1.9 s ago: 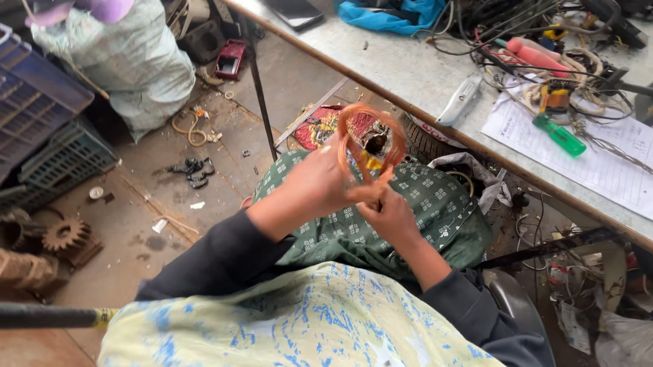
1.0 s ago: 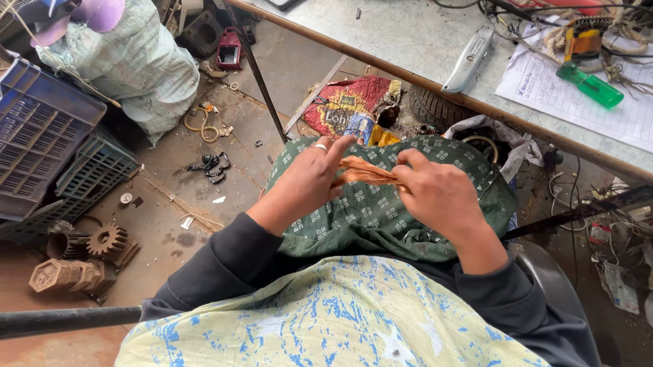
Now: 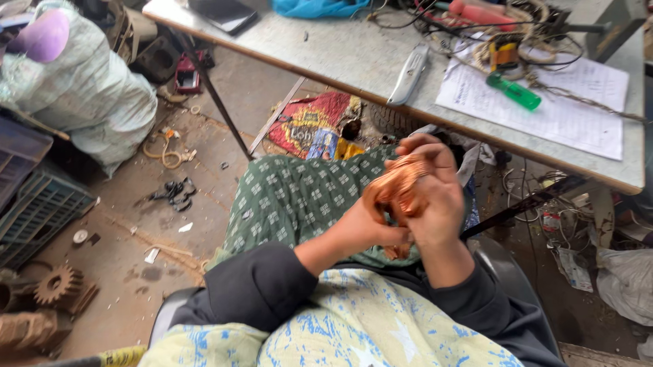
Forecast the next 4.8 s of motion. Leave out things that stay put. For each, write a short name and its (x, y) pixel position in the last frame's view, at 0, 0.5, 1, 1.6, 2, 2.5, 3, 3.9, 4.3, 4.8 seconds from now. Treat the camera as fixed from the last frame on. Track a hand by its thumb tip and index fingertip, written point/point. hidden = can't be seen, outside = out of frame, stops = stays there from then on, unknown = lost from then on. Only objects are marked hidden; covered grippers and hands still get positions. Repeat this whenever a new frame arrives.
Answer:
copper wire coil: (396, 192) (359, 184) (356, 194) (375, 151) (364, 144) (361, 174) (347, 175) (353, 192) (361, 201) (369, 200)
left hand: (407, 233)/(407, 183) (378, 206)/(369, 166) (356, 195)/(353, 172) (353, 142)/(382, 112) (373, 173)/(346, 95) (328, 170)/(374, 151) (369, 203)/(350, 144) (367, 192)/(369, 182) (382, 219)/(368, 175) (388, 235)/(387, 218)
right hand: (421, 174)/(418, 151) (372, 166)/(370, 127) (359, 219)/(349, 146) (366, 160)/(380, 139) (364, 175)/(368, 145) (341, 211)/(339, 172) (375, 159)/(366, 141) (365, 144)/(330, 152) (370, 147)/(370, 180) (381, 153)/(339, 175)

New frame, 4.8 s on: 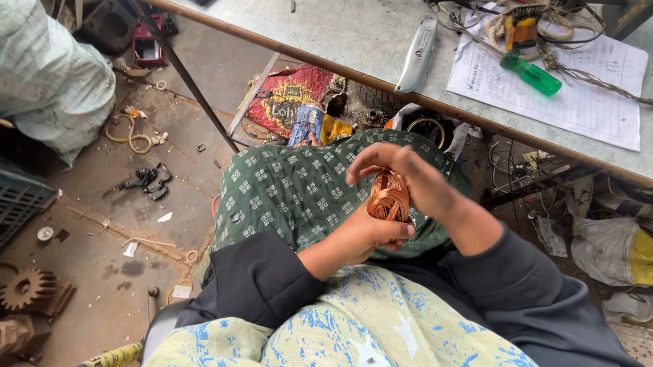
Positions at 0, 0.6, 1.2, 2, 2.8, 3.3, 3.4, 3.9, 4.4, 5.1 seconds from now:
copper wire coil: (389, 198) (411, 256) (403, 220) (344, 222) (346, 214) (372, 233) (367, 240) (380, 232) (421, 273) (392, 243)
left hand: (409, 231)/(405, 212) (428, 298)/(418, 289) (429, 259)/(410, 187) (369, 249)/(373, 228) (374, 235)/(370, 210) (398, 245)/(388, 220) (390, 239)/(389, 226) (391, 248)/(386, 241) (421, 297)/(450, 280) (423, 254)/(403, 246)
right hand: (410, 151)/(356, 175) (413, 265)/(387, 248) (397, 173)/(387, 179) (397, 172)/(362, 179) (381, 194)/(363, 171) (350, 234)/(385, 237) (344, 242)/(392, 243) (358, 209)/(360, 206) (417, 252)/(423, 266) (374, 212)/(396, 238)

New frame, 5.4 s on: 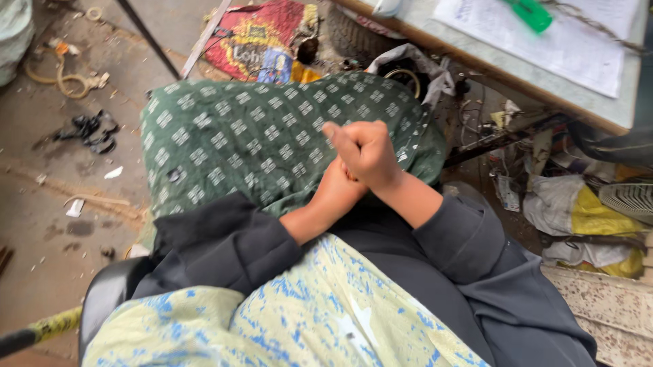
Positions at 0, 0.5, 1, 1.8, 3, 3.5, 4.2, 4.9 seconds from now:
copper wire coil: (351, 173) (336, 142) (346, 109) (388, 72) outside outside outside outside
left hand: (376, 176)/(367, 163) (358, 138)/(344, 125) (293, 83)/(332, 72) (304, 84)/(316, 66) outside outside outside outside
right hand: (328, 128)/(350, 157) (313, 98)/(332, 126) (352, 97)/(366, 22) (426, 64)/(407, 36) outside outside outside outside

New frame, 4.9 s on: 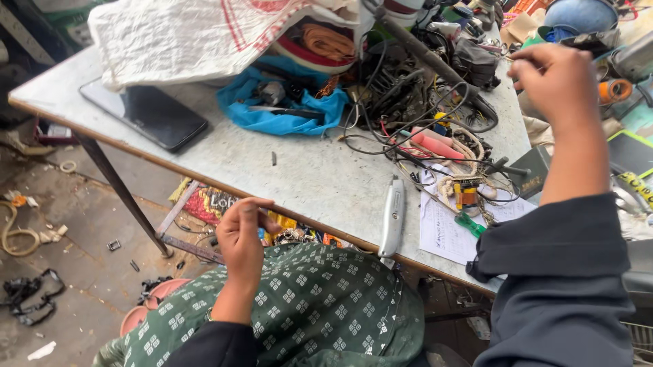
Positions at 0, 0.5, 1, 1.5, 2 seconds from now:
black cable: (418, 120) (418, 120) (463, 116) (462, 134) (462, 134)
left hand: (249, 203)/(267, 203) (258, 202)/(268, 195) (261, 200)/(270, 194) (249, 188)/(259, 179) (225, 251)/(237, 237)
right hand: (520, 62)/(514, 60) (478, 124)/(478, 110) (514, 104)/(511, 92) (491, 207)/(492, 193) (390, 349)/(377, 312)

